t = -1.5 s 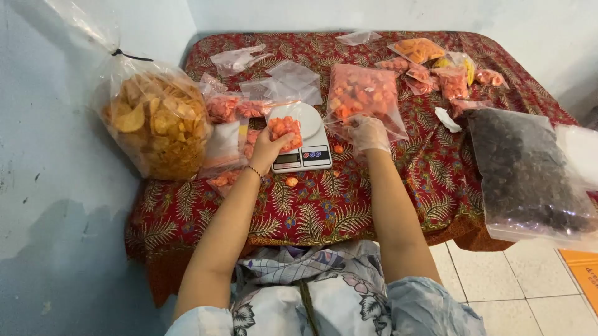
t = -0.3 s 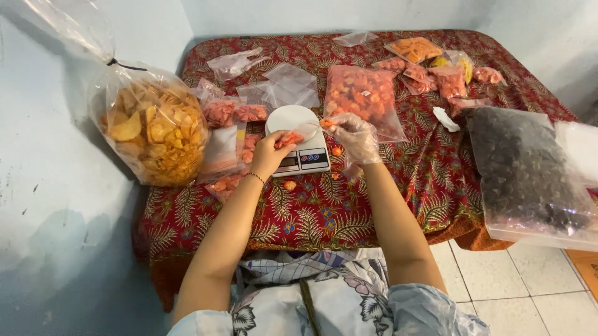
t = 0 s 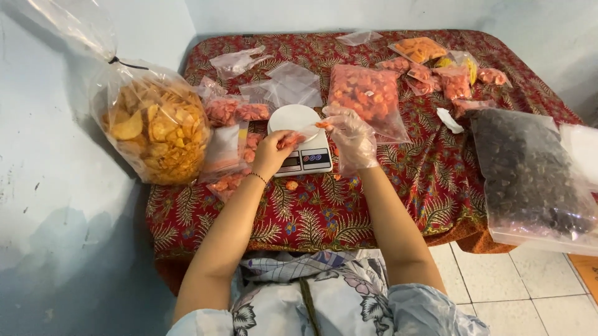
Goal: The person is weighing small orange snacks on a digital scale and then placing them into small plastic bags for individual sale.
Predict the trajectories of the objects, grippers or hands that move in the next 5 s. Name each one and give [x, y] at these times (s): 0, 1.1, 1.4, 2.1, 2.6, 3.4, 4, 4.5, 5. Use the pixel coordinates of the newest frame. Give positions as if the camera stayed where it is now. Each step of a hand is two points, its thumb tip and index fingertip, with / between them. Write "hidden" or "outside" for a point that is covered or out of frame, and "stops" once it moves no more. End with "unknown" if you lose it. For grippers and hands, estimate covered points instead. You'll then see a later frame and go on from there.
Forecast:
small clear zip bag of orange snacks: [292, 139] [296, 142] [296, 142] [296, 136] [299, 135] [299, 127] [281, 119] stops
left hand: [297, 147]/[292, 134] [300, 145]/[299, 137] [300, 148]/[300, 137] [302, 142]/[294, 135] [306, 143]/[295, 133] [303, 141]/[296, 129] [283, 127]/[274, 121] stops
right hand: [328, 131]/[327, 126] [315, 136]/[324, 134] [315, 135]/[319, 132] [325, 131]/[324, 115] [314, 138]/[310, 130] [311, 143]/[308, 135] [351, 139]/[348, 136] [357, 146]/[357, 150] [339, 141]/[344, 116]

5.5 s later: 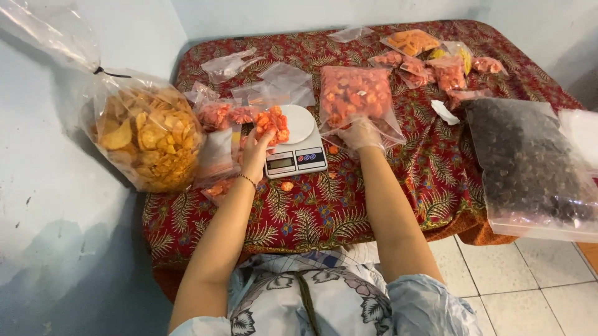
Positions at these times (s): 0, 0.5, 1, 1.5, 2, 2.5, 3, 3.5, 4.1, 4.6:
right hand: [338, 133]/[346, 128] [351, 131]/[351, 124] [337, 135]/[336, 127] [338, 128]/[338, 124] [339, 133]/[340, 130] [326, 142]/[336, 140] [336, 132]/[344, 134] [340, 130]/[348, 133] [338, 134]/[340, 137] [330, 134]/[341, 138]

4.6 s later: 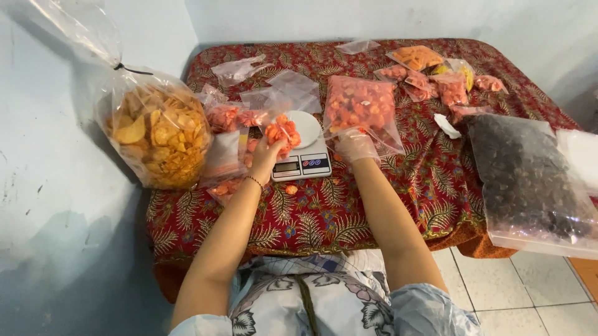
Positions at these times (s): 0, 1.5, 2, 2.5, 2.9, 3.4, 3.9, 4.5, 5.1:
small clear zip bag of orange snacks: [281, 131] [285, 136] [292, 142] [294, 145] [296, 147] [294, 148] [286, 135] [265, 128] [262, 123]
orange snack piece: hidden hidden [329, 134] [318, 138] [314, 139] hidden hidden hidden hidden
left hand: [286, 140]/[280, 134] [298, 148]/[285, 138] [294, 153]/[286, 141] [299, 155]/[290, 143] [303, 158]/[294, 145] [304, 156]/[294, 144] [298, 147]/[290, 137] [267, 130]/[265, 128] [257, 125]/[257, 120]
right hand: [335, 142]/[346, 146] [347, 141]/[341, 137] [332, 137]/[329, 129] [316, 141]/[317, 132] [316, 140]/[316, 137] [307, 148]/[306, 140] [332, 126]/[334, 112] [308, 159]/[304, 156] [308, 165]/[300, 142]

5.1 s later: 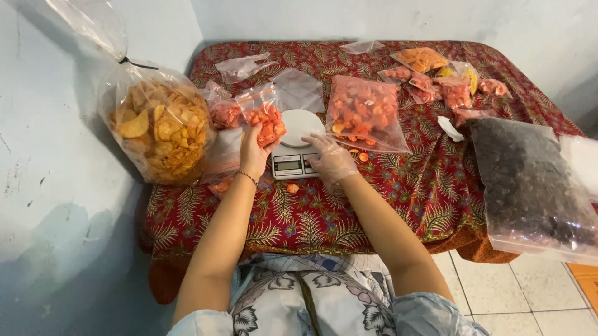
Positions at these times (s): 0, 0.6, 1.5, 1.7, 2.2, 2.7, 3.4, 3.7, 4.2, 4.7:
small clear zip bag of orange snacks: [265, 120] [266, 120] [285, 128] [283, 131] [279, 128] [293, 129] stops
left hand: [260, 122]/[260, 118] [261, 121]/[260, 116] [279, 136]/[276, 126] [277, 136]/[275, 126] [275, 133]/[267, 129] [276, 143]/[281, 131] [279, 142]/[280, 129] [281, 141]/[283, 127] [291, 137]/[286, 117] [283, 132]/[268, 112]
right hand: [310, 164]/[303, 140] [312, 160]/[313, 132] [351, 124]/[345, 121] [356, 139]/[357, 147] [364, 156]/[364, 145] [360, 156]/[361, 144] [350, 152]/[363, 144] [349, 154]/[361, 144] [350, 151]/[364, 133] [350, 156]/[363, 147]

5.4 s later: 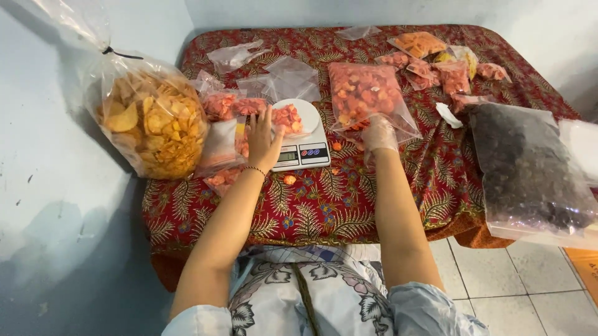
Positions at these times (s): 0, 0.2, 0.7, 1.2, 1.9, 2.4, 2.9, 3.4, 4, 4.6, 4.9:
orange snack piece: hidden hidden hidden hidden hidden hidden hidden hidden hidden [344, 125] [310, 135]
left hand: [283, 125]/[270, 104] [282, 123]/[270, 103] [275, 120]/[264, 102] [275, 119]/[264, 101] [274, 120]/[263, 102] [273, 119]/[263, 103] [274, 120]/[263, 104] [280, 130]/[264, 105] [292, 147]/[282, 128] [288, 146]/[282, 139] [283, 138]/[281, 136]
right hand: [365, 136]/[365, 129] [362, 139]/[362, 133] [338, 140]/[361, 139] [345, 130]/[357, 133] [345, 132]/[361, 135] [357, 129]/[362, 135] [342, 131]/[347, 133] [349, 128]/[347, 126] [350, 130]/[348, 127] [345, 134]/[347, 128] [316, 136]/[314, 133]

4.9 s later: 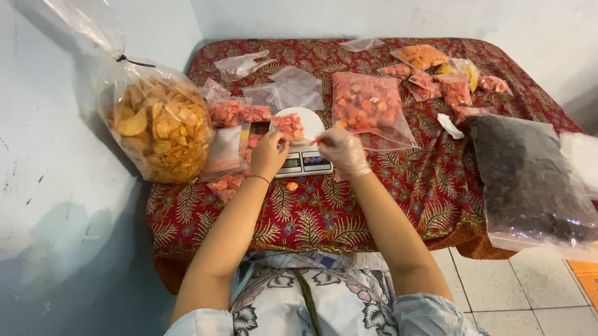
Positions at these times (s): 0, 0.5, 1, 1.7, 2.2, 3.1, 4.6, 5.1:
orange snack piece: [313, 142] [297, 141] hidden hidden hidden hidden hidden hidden
left hand: [286, 144]/[285, 142] [290, 141]/[287, 140] [290, 141]/[289, 140] [294, 143]/[294, 145] [285, 141]/[288, 135] [287, 141]/[287, 140] [282, 137]/[285, 130] [282, 137]/[285, 130]
right hand: [319, 143]/[317, 140] [304, 141]/[306, 141] [300, 144]/[303, 143] [307, 138]/[308, 131] [305, 141]/[305, 140] [296, 151]/[293, 138] [391, 116]/[380, 130] [358, 145]/[359, 141]

